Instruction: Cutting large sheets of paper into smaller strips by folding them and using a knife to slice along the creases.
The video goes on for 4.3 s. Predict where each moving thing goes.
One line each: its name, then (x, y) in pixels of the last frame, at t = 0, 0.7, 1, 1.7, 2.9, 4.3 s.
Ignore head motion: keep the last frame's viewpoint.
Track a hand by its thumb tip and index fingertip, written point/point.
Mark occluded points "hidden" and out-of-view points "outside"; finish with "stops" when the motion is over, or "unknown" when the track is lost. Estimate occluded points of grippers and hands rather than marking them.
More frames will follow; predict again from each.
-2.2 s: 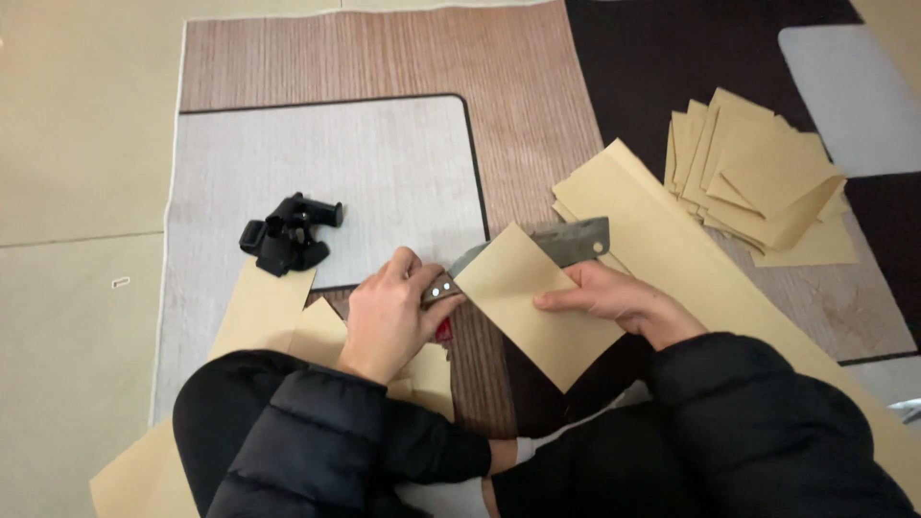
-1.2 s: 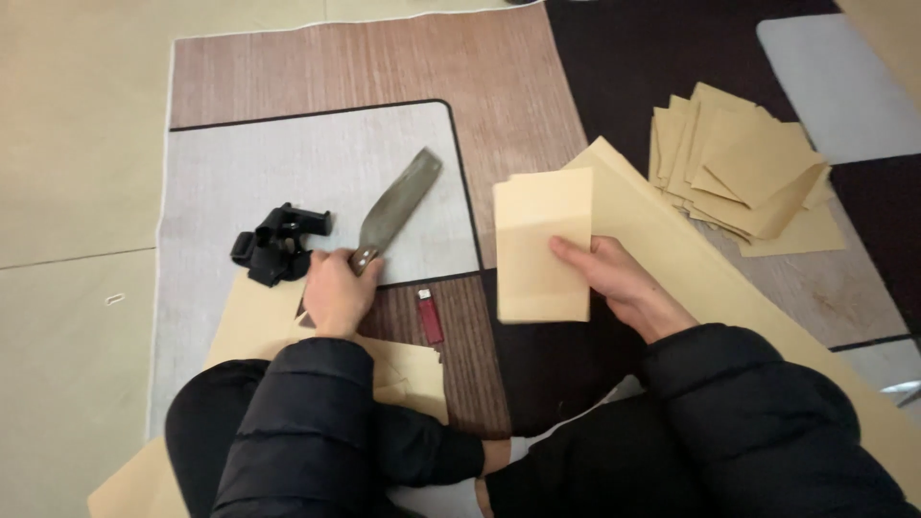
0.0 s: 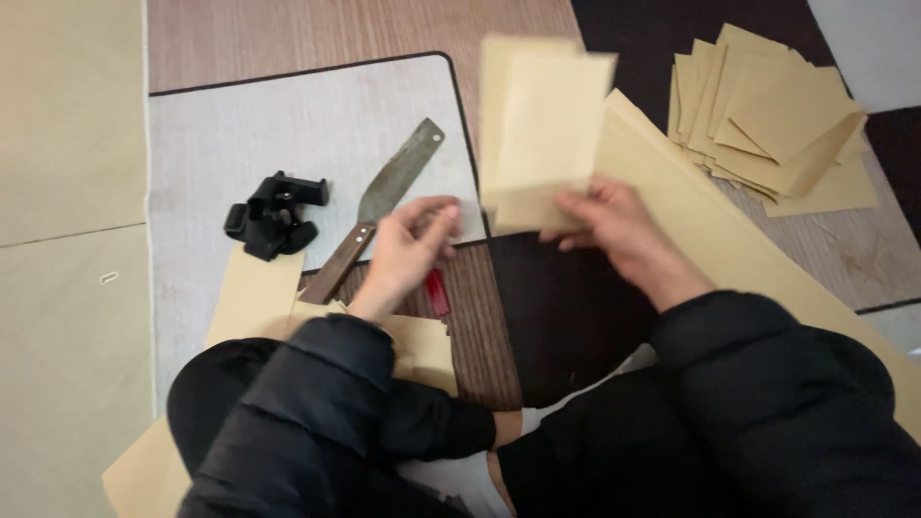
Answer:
small folded tan paper: (544, 137) (867, 114) (792, 120) (739, 110) stops
long tan paper strip: (727, 245) (727, 245) (727, 245) (776, 289) (757, 256) (486, 267)
left hand: (454, 213)/(455, 204) (284, 133)/(323, 136) (321, 157)/(347, 159) (429, 269)/(418, 279) (434, 286)/(430, 278) (345, 197)/(313, 212)
right hand: (561, 197)/(561, 192) (831, 170)/(821, 166) (833, 167)/(812, 182) (610, 251)/(641, 232) (637, 219)/(665, 183) (589, 290)/(594, 284)

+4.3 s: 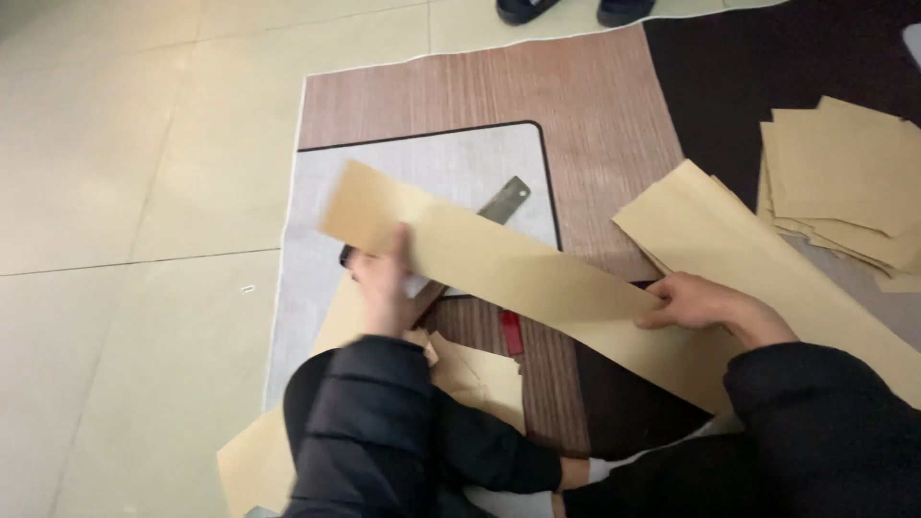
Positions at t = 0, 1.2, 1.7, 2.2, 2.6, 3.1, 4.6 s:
long tan paper strip: (540, 285) (418, 265) (509, 261) (509, 266) stops
left hand: (422, 218)/(393, 230) (427, 228)/(414, 172) (564, 292)/(584, 251) (583, 312)/(586, 271) (584, 313)/(588, 274) stops
right hand: (642, 325)/(648, 320) (631, 264)/(629, 255) (634, 278)/(642, 277) (634, 272)/(637, 276) (635, 278)/(633, 281) (639, 280)/(636, 282) (628, 284)/(638, 291)

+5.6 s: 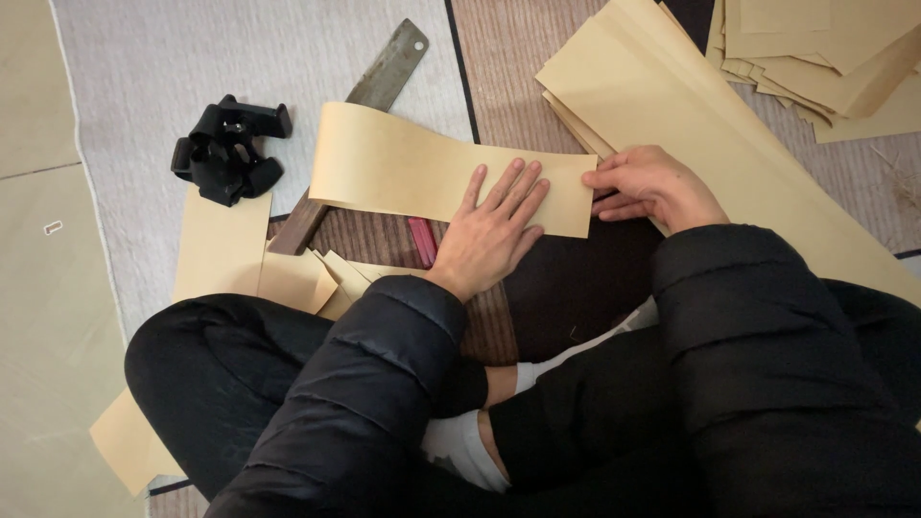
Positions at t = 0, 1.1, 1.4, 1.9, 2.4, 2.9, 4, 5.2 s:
long tan paper strip: (446, 176) (462, 177) (524, 177) (571, 182) (601, 182) (608, 187) (609, 182) (603, 175)
red lighter: (422, 237) (422, 237) (422, 237) hidden hidden hidden (422, 228) (456, 101)
left hand: (542, 227)/(546, 180) (540, 224)/(545, 174) (526, 224)/(524, 172) (492, 212)/(488, 162) (480, 209)/(474, 159) (479, 212)/(472, 163) (419, 246)/(403, 205) (453, 126)/(452, 112)
right hand: (583, 177)/(595, 181) (597, 164)/(609, 165) (653, 157)/(664, 156) (710, 167)/(708, 173) (736, 166)/(739, 179) (747, 164)/(763, 170) (486, 218)/(482, 175) (481, 213)/(482, 179)

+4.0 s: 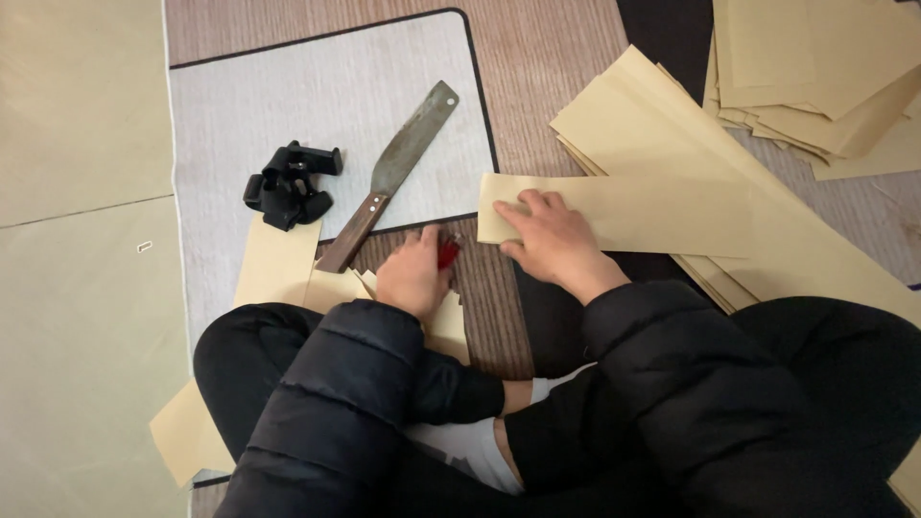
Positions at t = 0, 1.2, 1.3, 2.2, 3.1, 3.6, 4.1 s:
wooden-handled knife: (390, 176) (390, 176) (390, 176) (390, 176) (390, 176) (390, 176) (409, 182)
long tan paper strip: (616, 214) (610, 209) (610, 208) (623, 212) (608, 242) (601, 281) (620, 244)
red lighter: (448, 253) (476, 141) (475, 138) (475, 230) (454, 270) stops
left hand: (446, 273)/(433, 236) (477, 167)/(476, 156) (479, 165)/(481, 154) (471, 241)/(466, 226) (464, 239)/(443, 203) (475, 239)/(475, 249) (402, 229)/(387, 199)
right hand: (505, 246)/(503, 210) (500, 242)/(503, 213) (501, 241)/(503, 214) (514, 243)/(507, 211) (549, 215)/(562, 206) (568, 254)/(569, 245) (602, 215)/(607, 217)

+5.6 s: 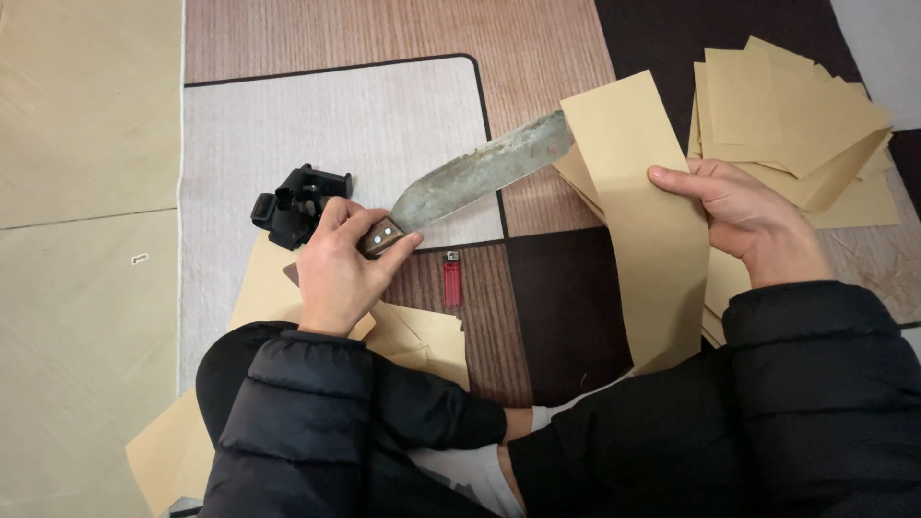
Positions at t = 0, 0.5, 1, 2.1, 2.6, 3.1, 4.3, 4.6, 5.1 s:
wooden-handled knife: (432, 200) (432, 198) (464, 209) (458, 207) (456, 205) (471, 220) (468, 221) (383, 184) (378, 204)
long tan paper strip: (652, 223) (648, 223) (583, 250) (598, 243) (597, 247) (586, 261) (582, 278) (599, 273) (600, 275)
left hand: (414, 237)/(384, 217) (416, 237)/(385, 215) (459, 239)/(430, 218) (449, 240)/(417, 217) (443, 241)/(413, 216) (461, 247)/(435, 223) (459, 254)/(431, 230) (390, 220)/(355, 212) (384, 235)/(359, 226)
right hand: (661, 175)/(654, 190) (658, 176)/(652, 191) (573, 224)/(575, 226) (597, 211)/(596, 211) (601, 214)/(605, 215) (577, 230)/(582, 231) (572, 253)/(577, 252) (589, 246)/(594, 243) (591, 203)/(609, 230)

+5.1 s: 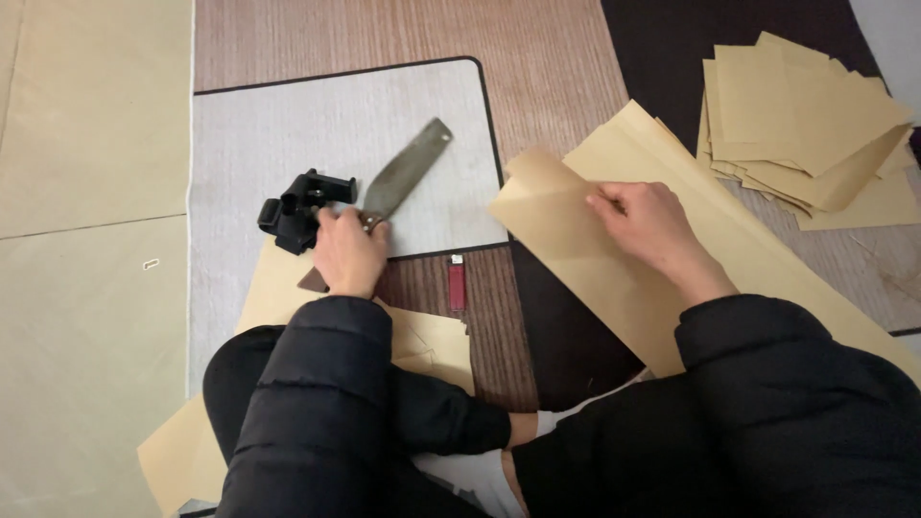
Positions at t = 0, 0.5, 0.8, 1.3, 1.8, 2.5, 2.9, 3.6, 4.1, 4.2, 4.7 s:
long tan paper strip: (602, 270) (565, 247) (488, 228) (436, 205) (422, 178) (498, 214) (504, 228) stops
left hand: (387, 232)/(362, 223) (516, 236)/(507, 250) (412, 191)/(412, 198) (368, 179)/(378, 189) (361, 174)/(361, 175) (472, 213)/(476, 165) (513, 253)/(526, 212) (525, 252)/(524, 211) (473, 235)/(469, 194) (473, 237)/(468, 197) (473, 241)/(468, 202)
right hand: (592, 199)/(611, 226) (546, 216)/(565, 239) (567, 269)/(594, 263) (560, 249)/(573, 232) (542, 239)/(556, 237) (561, 220)/(567, 230) (565, 227)/(567, 230) stops

